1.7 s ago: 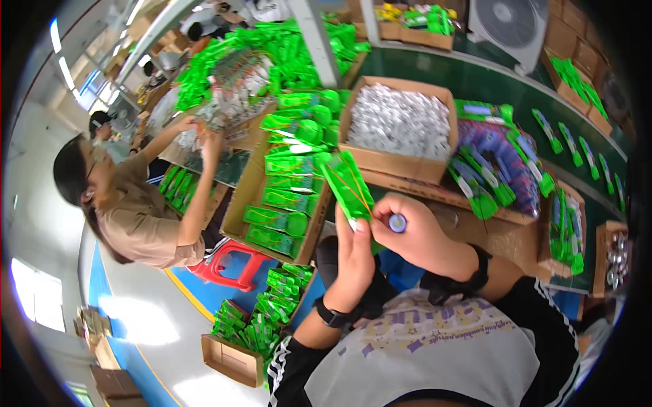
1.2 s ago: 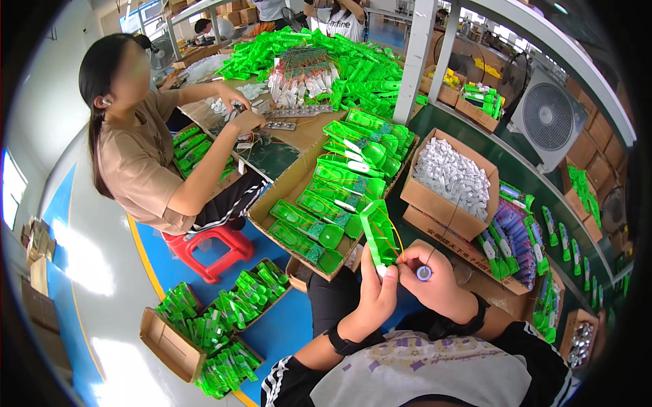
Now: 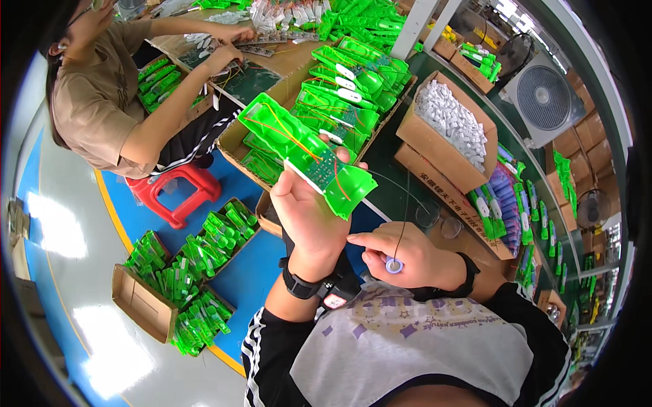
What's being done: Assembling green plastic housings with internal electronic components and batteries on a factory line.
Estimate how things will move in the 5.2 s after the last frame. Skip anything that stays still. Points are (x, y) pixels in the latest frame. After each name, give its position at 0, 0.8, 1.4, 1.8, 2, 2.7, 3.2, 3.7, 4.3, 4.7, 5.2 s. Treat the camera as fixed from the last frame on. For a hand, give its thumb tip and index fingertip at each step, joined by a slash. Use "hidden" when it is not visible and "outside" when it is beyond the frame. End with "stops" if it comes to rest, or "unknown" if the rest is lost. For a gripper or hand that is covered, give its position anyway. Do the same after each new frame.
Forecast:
green plastic housing with wires: (306, 155) (307, 212) (337, 211) (340, 205) (339, 202) (345, 191) (364, 199) (381, 265) (360, 273) (323, 263) (315, 256)
purple cylindrical battery: (393, 266) (382, 221) (383, 236) (388, 241) (384, 249) (374, 258) (394, 260) hidden hidden hidden hidden
left hand: (279, 169)/(314, 139) (313, 241)/(300, 204) (347, 239)/(332, 210) (346, 232)/(338, 205) (336, 224)/(340, 204) (356, 222)/(351, 193) (373, 234)/(371, 205) (369, 282)/(379, 261) (346, 287)/(360, 271) (320, 277)/(328, 267) (310, 265)/(320, 254)
right hand: (366, 257)/(351, 239) (352, 215)/(350, 201) (355, 232)/(359, 224) (363, 234)/(370, 231) (360, 240)/(370, 235) (362, 246)/(374, 243) (376, 252)/(392, 248) (407, 305)/(405, 301) (389, 287)/(394, 286) (376, 274)/(379, 271) (382, 281)/(386, 277)

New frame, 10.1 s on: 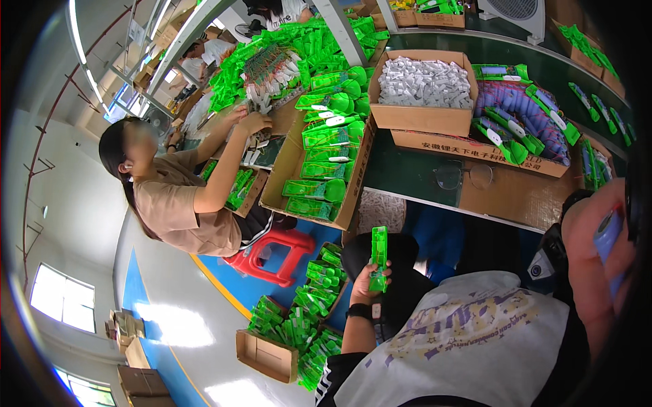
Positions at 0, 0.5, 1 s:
green plastic housing with wires: (379, 258) (378, 260) (394, 251)
purple cylindrical battery: (609, 239) (623, 152) hidden
left hand: (372, 269)/(380, 260) (375, 269)/(384, 259) (397, 258)/(403, 245)

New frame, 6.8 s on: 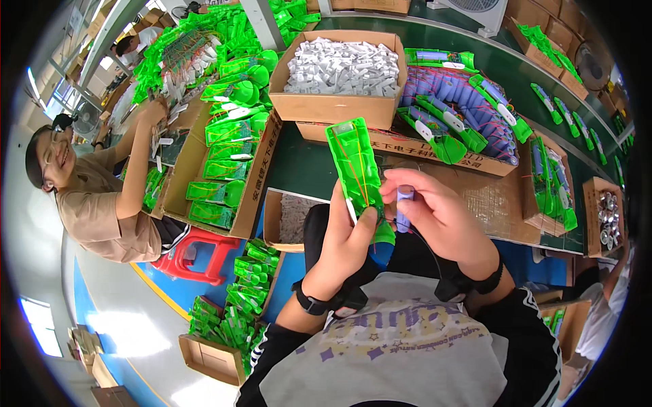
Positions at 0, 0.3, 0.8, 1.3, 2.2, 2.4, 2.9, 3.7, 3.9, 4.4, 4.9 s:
green plastic housing with wires: (360, 178) (370, 179) (371, 177) (359, 171) (387, 208) (390, 207) (380, 195) (368, 177) (370, 177) (364, 180) (352, 178)
purple cylindrical battery: (404, 208) (423, 200) (414, 201) (416, 209) (419, 224) (421, 226) (413, 224) (407, 199) (409, 194) (404, 197) (399, 213)
left hand: (374, 211)/(368, 171) (383, 217)/(372, 169) (372, 206)/(373, 174) (351, 194)/(370, 173) (348, 223)/(396, 208) (352, 226)/(404, 216) (354, 214)/(394, 195) (370, 205)/(372, 177) (374, 207)/(371, 176) (365, 204)/(367, 179) (344, 190)/(358, 172)
right hand: (404, 203)/(394, 175) (391, 195)/(393, 180) (382, 201)/(390, 193) (373, 215)/(379, 210) (400, 184)/(379, 182) (402, 195)/(383, 193) (401, 192)/(381, 184) (374, 201)/(385, 192) (376, 193)/(386, 190) (374, 197)/(386, 193) (368, 222)/(374, 219)

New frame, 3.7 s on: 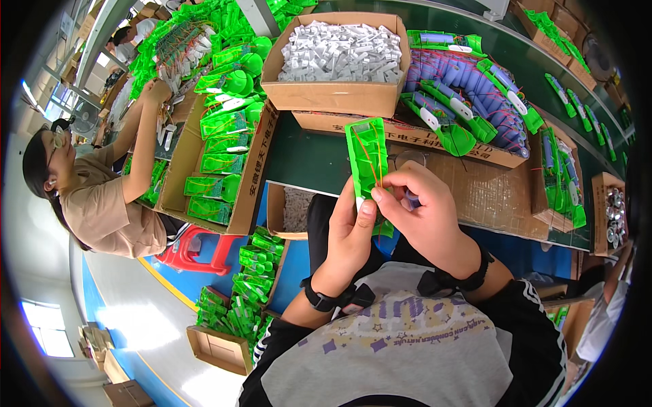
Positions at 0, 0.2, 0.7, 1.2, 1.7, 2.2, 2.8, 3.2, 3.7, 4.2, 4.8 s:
green plastic housing with wires: (369, 171) (370, 171) (364, 174) (351, 171) (346, 174) (341, 174) (361, 177) (365, 180) (370, 185) (373, 197) (361, 191)
purple cylindrical battery: (411, 195) (413, 190) (407, 192) (402, 210) (396, 228) (402, 300) (406, 198) (386, 194) (380, 190) (380, 203) (366, 196)
left hand: (371, 202)/(373, 170) (375, 204)/(373, 169) (365, 201)/(368, 171) (343, 185)/(359, 164) (359, 194)/(355, 165) (353, 197)/(349, 169) (375, 203)/(369, 175) (381, 205)/(372, 175) (384, 214)/(377, 181) (390, 233)/(379, 192) (373, 226)/(358, 184)
right hand: (375, 198)/(387, 188) (377, 189)/(388, 185) (375, 192)/(388, 188) (369, 218)/(376, 216) (379, 229)/(378, 213) (408, 311)/(386, 305) (401, 214)/(397, 197) (385, 200)/(385, 192) (377, 192)/(388, 188) (377, 201)/(377, 194) (359, 199)/(357, 182)

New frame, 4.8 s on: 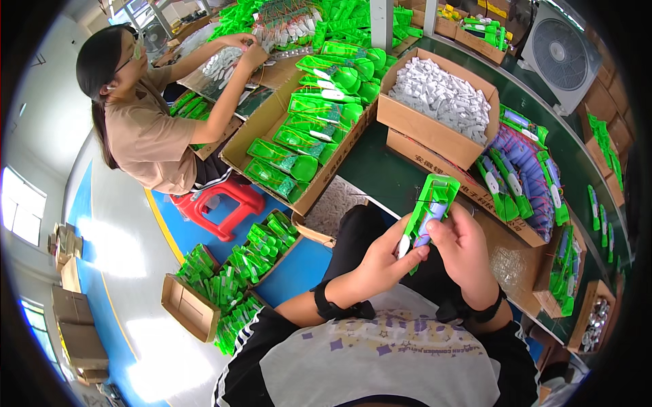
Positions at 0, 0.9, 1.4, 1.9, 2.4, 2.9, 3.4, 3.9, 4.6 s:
green plastic housing with wires: (428, 219) (585, 218) (582, 212) (411, 177) (415, 170) (450, 166) (453, 170) (456, 172) (458, 177)
purple cylindrical battery: (431, 224) (587, 208) (586, 210) (408, 161) (416, 156) (454, 153) (458, 156) (461, 156) (466, 161)
small white plastic piece: hidden hidden hidden hidden hidden (477, 112) (470, 119) (468, 117) (469, 124)
left hand: (425, 250)/(424, 212) (311, 79)/(308, 92) (340, 84)/(335, 81) (423, 176)/(419, 165) (427, 169)/(424, 157) (461, 172)/(460, 151) (464, 176)/(465, 156) (468, 175)/(467, 153) (470, 179)/(470, 160)
right hand: (429, 225)/(429, 210) (588, 200)/(591, 201) (586, 206)/(591, 193) (462, 110)/(461, 111) (464, 108)/(461, 104) (485, 116)/(477, 107) (487, 129)/(485, 120) (482, 133)/(485, 128) (476, 126)/(464, 116)

